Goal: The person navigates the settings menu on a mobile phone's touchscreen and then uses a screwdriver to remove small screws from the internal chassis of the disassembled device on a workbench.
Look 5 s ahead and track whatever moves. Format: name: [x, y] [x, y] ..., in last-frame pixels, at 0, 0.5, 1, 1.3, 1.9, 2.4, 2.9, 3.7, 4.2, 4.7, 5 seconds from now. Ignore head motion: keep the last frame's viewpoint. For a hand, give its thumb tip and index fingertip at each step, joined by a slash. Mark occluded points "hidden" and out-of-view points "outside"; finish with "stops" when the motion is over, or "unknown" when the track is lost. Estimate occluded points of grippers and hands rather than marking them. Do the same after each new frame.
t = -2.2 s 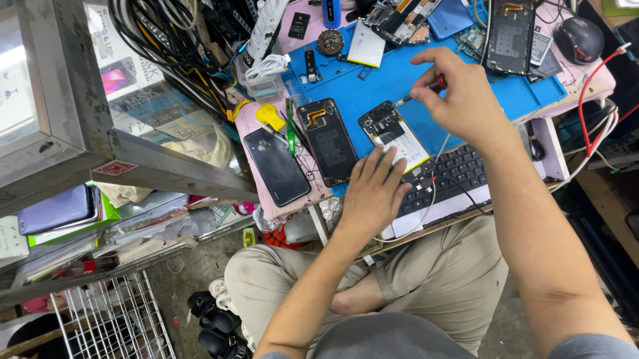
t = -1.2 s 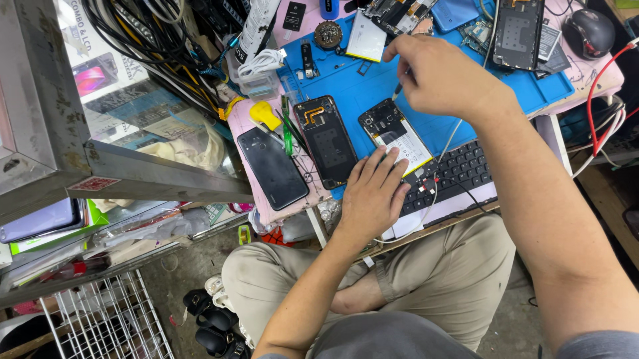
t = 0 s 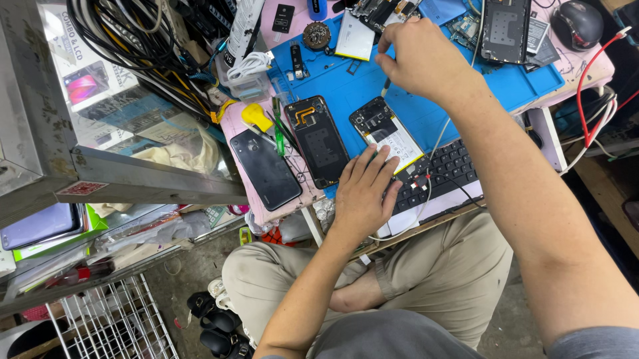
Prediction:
precision screwdriver with red cap: [387, 83] [386, 88] [387, 92] [430, 97] [413, 79] [425, 77] [428, 150] [425, 162] [421, 167] [436, 168] [436, 125]
left hand: [398, 184]/[396, 159] [398, 184]/[396, 159] [397, 185]/[395, 159] [397, 184]/[397, 159] [399, 183]/[398, 158] [400, 182]/[398, 157] [379, 163]/[375, 144] [381, 167]/[383, 161] [379, 170]/[382, 166] [383, 173]/[387, 168] [371, 171]/[371, 145]
right hand: [382, 62]/[382, 49] [378, 71]/[385, 57] [384, 82]/[391, 71] [435, 107]/[439, 98] [419, 88]/[424, 85] [441, 80]/[437, 72] [442, 152]/[437, 143] [443, 167]/[437, 155] [451, 173]/[438, 164] [432, 177]/[442, 155] [434, 131]/[457, 98]

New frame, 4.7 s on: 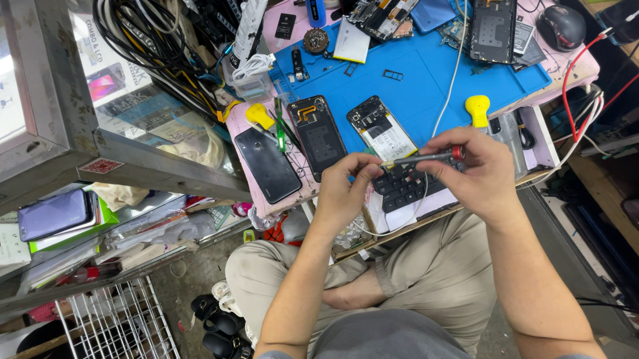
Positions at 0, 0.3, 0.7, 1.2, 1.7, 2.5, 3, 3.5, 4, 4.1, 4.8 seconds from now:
precision screwdriver with red cap: [423, 158] [422, 118] [383, 85] [371, 96] [366, 94] [354, 98] [352, 105] [356, 104] [354, 106] [356, 111] [426, 158]
left hand: [375, 166]/[379, 161] [364, 164]/[364, 140] [385, 181]/[385, 158] [379, 181]/[385, 157] [376, 183]/[385, 157] [375, 184]/[384, 156] [374, 185]/[384, 156] [375, 183]/[385, 156] [374, 182]/[385, 157] [374, 182]/[386, 158] [372, 182]/[378, 156]
right hand: [420, 167]/[428, 145] [421, 124]/[440, 92] [384, 85]/[387, 56] [371, 97]/[368, 69] [368, 93]/[363, 67] [347, 102]/[349, 88] [350, 97]/[342, 81] [348, 85]/[347, 76] [346, 88]/[352, 81] [349, 95]/[351, 80] [428, 159]/[434, 141]

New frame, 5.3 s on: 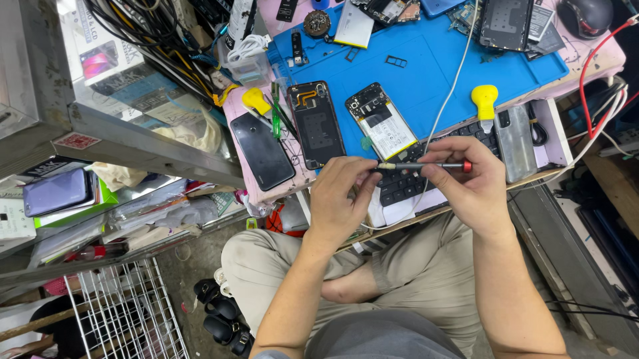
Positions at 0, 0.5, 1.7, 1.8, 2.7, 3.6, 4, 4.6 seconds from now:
precision screwdriver with red cap: [421, 167] [423, 174] [429, 162] [427, 165] [423, 179] [411, 136] [384, 99] [370, 90]
left hand: [377, 176]/[372, 163] [372, 177]/[367, 173] [359, 179]/[360, 171] [364, 184]/[362, 168] [364, 188]/[361, 181] [356, 191]/[356, 174] [382, 261]/[386, 255] [379, 257]/[383, 250]
right hand: [426, 170]/[434, 147] [429, 176]/[436, 153] [433, 168]/[444, 146] [433, 171]/[443, 151] [428, 186]/[435, 164] [410, 140]/[410, 112] [384, 106]/[375, 83] [361, 98]/[361, 83]

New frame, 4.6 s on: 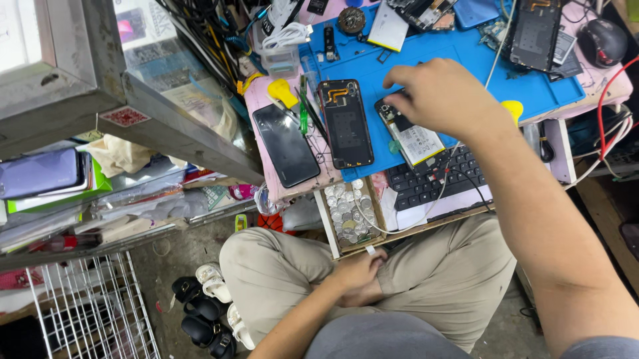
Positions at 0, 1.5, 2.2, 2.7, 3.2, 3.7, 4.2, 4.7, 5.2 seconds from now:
precision screwdriver with red cap: [399, 95] hidden hidden hidden hidden [434, 107] [452, 80] [435, 87] [443, 93]
left hand: [380, 263]/[383, 257] [384, 248]/[379, 234] [382, 243]/[380, 229] [388, 241]/[388, 229] [383, 240]/[384, 231] [377, 240]/[380, 233] [373, 248]/[377, 243] [439, 273]/[461, 269] [427, 103]/[430, 84]
right hand: [389, 102]/[390, 88] [384, 92]/[385, 91] [399, 103]/[395, 89] [399, 106]/[404, 99] [400, 112]/[414, 104] [437, 103]/[443, 88] [475, 72]/[473, 71] [459, 78]/[456, 76] [454, 79]/[452, 77]

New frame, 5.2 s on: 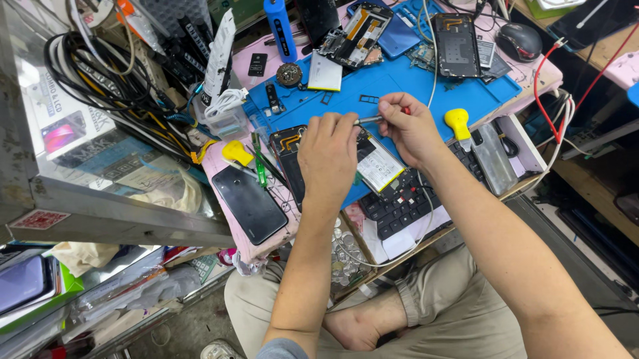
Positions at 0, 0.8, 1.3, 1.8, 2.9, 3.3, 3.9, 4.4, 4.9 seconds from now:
precision screwdriver with red cap: [379, 118] [373, 119] [375, 119] [376, 118] [380, 119] [367, 108] [356, 109] [352, 113] [352, 121]
left hand: [359, 131]/[355, 115] [337, 123]/[333, 125] [338, 124]/[334, 129] [348, 127]/[334, 104] [470, 269]/[477, 268] [469, 266]/[467, 262] [466, 250]/[466, 245] [470, 255]/[468, 250] [469, 257]/[465, 253]
right hand: [384, 104]/[383, 102] [385, 104]/[382, 102] [383, 108]/[381, 98] [384, 105]/[382, 101] [385, 116]/[392, 102] [368, 111]/[365, 90] [355, 113]/[348, 97] [351, 108]/[339, 93] [344, 109]/[349, 94]

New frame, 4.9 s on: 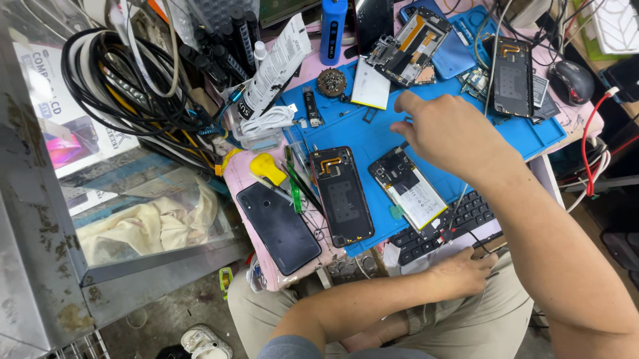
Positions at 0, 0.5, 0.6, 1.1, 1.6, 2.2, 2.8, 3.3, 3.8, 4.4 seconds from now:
precision screwdriver with red cap: [405, 144] [415, 141] [411, 146] [405, 148] [409, 138] [413, 127] [414, 116] [418, 114] [409, 113] [410, 116]
left hand: [471, 283]/[467, 278] [470, 286]/[467, 279] [471, 284]/[468, 278] [469, 283]/[467, 278] [467, 283]/[465, 278] [464, 280]/[463, 278] [374, 124]/[368, 122] [320, 75]/[319, 73] [319, 60]/[323, 50] [314, 69]/[321, 56]
right hand: [400, 129]/[407, 111] [417, 145]/[404, 125] [411, 137]/[409, 121] [406, 134]/[408, 118] [398, 142]/[406, 134] [423, 136]/[417, 124] [426, 125]/[418, 118] [431, 123]/[422, 119] [424, 122]/[416, 117] [425, 125]/[417, 119]

